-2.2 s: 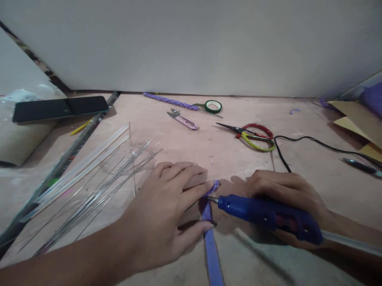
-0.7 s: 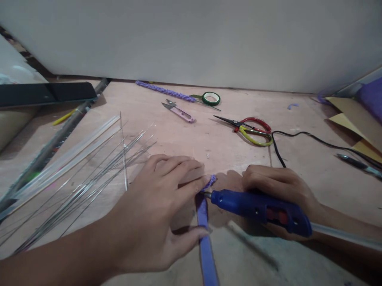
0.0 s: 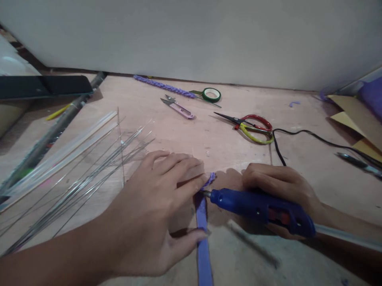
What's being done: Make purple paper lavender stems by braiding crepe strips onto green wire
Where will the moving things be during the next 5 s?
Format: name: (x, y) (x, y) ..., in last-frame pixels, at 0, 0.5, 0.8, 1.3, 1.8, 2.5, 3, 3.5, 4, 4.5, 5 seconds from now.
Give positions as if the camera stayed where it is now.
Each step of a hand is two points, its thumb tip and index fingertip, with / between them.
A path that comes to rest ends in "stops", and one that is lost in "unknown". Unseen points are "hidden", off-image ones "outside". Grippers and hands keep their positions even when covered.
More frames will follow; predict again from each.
blue hot glue gun: (263, 209) (262, 209) (262, 210) (263, 212) (264, 213) (265, 215) (265, 216) (266, 218) (267, 220) (268, 221) (268, 224)
right hand: (246, 214)/(249, 199) (246, 203)/(248, 198) (245, 203)/(247, 200) (246, 198)/(246, 200) (245, 202)/(247, 202) (249, 210)/(248, 203) (248, 208)/(251, 205) (248, 203)/(250, 207) (251, 211)/(249, 209) (265, 230)/(250, 209) (258, 219)/(249, 210)

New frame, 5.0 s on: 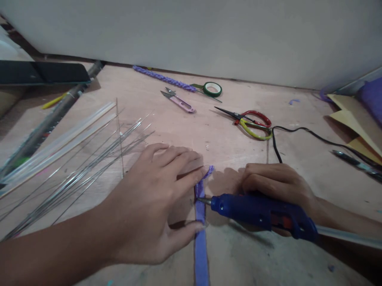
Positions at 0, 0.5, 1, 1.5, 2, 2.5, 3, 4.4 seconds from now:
blue hot glue gun: (264, 214) (264, 215) (363, 177) (303, 151) stops
purple crepe strip on green wire stem: (200, 207) (200, 208) (201, 208) (201, 211) (200, 205) (201, 207) (203, 213) (202, 219)
left hand: (204, 218)/(211, 177) (203, 220)/(211, 178) (205, 221)/(211, 177) (203, 221)/(211, 177) (205, 224)/(202, 178) (211, 228)/(204, 214) (205, 214)/(205, 220) (211, 205)/(194, 231)
right hand: (254, 209)/(246, 202) (245, 200)/(247, 203) (337, 173)/(311, 168) (300, 153)/(297, 140) (207, 176)/(204, 177) (208, 184)/(204, 192) (213, 194)/(213, 201) (221, 211)/(224, 222)

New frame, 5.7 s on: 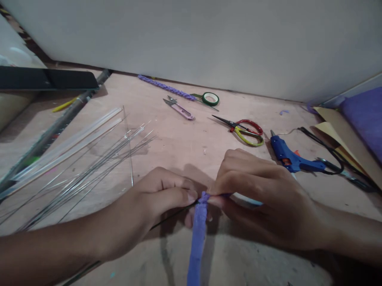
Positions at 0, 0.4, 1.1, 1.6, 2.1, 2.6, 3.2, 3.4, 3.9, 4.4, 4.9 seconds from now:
purple crepe strip on green wire stem: (201, 212) (200, 212) (200, 211) (200, 211) (200, 210) (202, 205) (203, 207) (204, 214) (205, 217) (206, 223) (206, 225)
left hand: (205, 196)/(200, 224) (205, 200)/(209, 222) (207, 200)/(200, 225) (206, 200)/(202, 224) (204, 204)/(207, 226) (209, 220)/(216, 229) (212, 237)/(210, 240) (218, 252)/(209, 249) (225, 267)/(216, 264) (225, 272)/(203, 267) (231, 274)/(208, 274)
right hand: (211, 197)/(217, 205) (210, 200)/(218, 206) (213, 201)/(217, 196) (209, 199)/(208, 203) (213, 201)/(218, 203) (211, 193)/(214, 193) (208, 189)/(214, 191) (212, 202)/(218, 199) (213, 208)/(223, 213) (213, 217)/(214, 217) (219, 220)/(217, 230)

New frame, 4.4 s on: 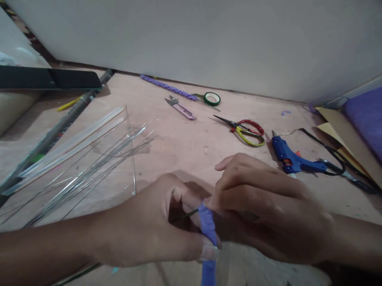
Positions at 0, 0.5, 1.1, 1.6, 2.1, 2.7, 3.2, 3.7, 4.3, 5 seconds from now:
purple crepe strip on green wire stem: (207, 220) (207, 222) (208, 221) (209, 224) stops
left hand: (226, 267)/(203, 263) (231, 269)/(209, 269) (218, 263)/(201, 256) (225, 272)/(210, 258) (228, 282)/(209, 267) (231, 276)/(215, 268) (225, 278)/(199, 257) outside/(203, 267) (224, 271)/(198, 266) (220, 259)/(194, 251)
right hand: (214, 214)/(215, 215) (220, 217)/(217, 227) (214, 205)/(223, 218) (213, 207)/(226, 222) (217, 214)/(234, 236) (219, 219)/(229, 238) (228, 214)/(222, 236) (220, 208)/(232, 241) (222, 226)/(221, 233) (211, 211)/(239, 230)

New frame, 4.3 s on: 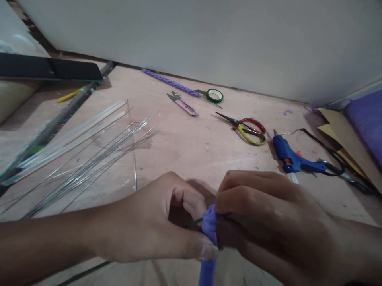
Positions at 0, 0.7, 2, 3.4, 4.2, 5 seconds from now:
purple crepe strip on green wire stem: (210, 222) (210, 221) (210, 221) (209, 186) (222, 217) (209, 192)
left hand: (224, 263)/(198, 259) (220, 252)/(195, 244) (226, 254)/(197, 245) (210, 180)/(206, 209) (227, 236)/(211, 244) (203, 215)/(195, 246)
right hand: (223, 221)/(222, 228) (213, 206)/(240, 224) (217, 211)/(230, 223) (214, 179)/(212, 162) (231, 186)/(224, 200) (221, 219)/(223, 205)

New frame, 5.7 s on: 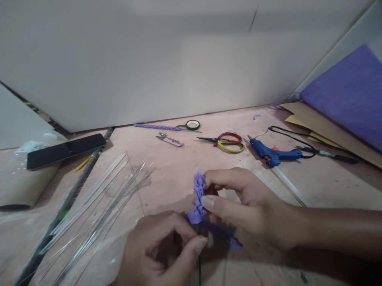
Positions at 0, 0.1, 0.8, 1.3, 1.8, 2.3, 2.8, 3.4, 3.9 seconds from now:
purple crepe strip on green wire stem: (197, 211) (197, 212) (198, 209) (192, 195) (194, 212) (193, 199) (197, 198) (193, 201) (194, 201)
left hand: (202, 233)/(192, 255) (201, 232)/(193, 255) (206, 232)/(200, 257) (195, 210)/(196, 231) (196, 201)/(194, 211) (192, 189)/(186, 197) (189, 193)/(184, 203) (188, 192)/(181, 204) (187, 194)/(181, 209)
right hand: (194, 208)/(207, 217) (197, 204)/(208, 217) (194, 189)/(186, 185) (192, 210)/(207, 219) (208, 226)/(220, 240) (200, 203)/(201, 209) (200, 195)/(204, 205) (205, 204)/(201, 207) (200, 201)/(203, 207)

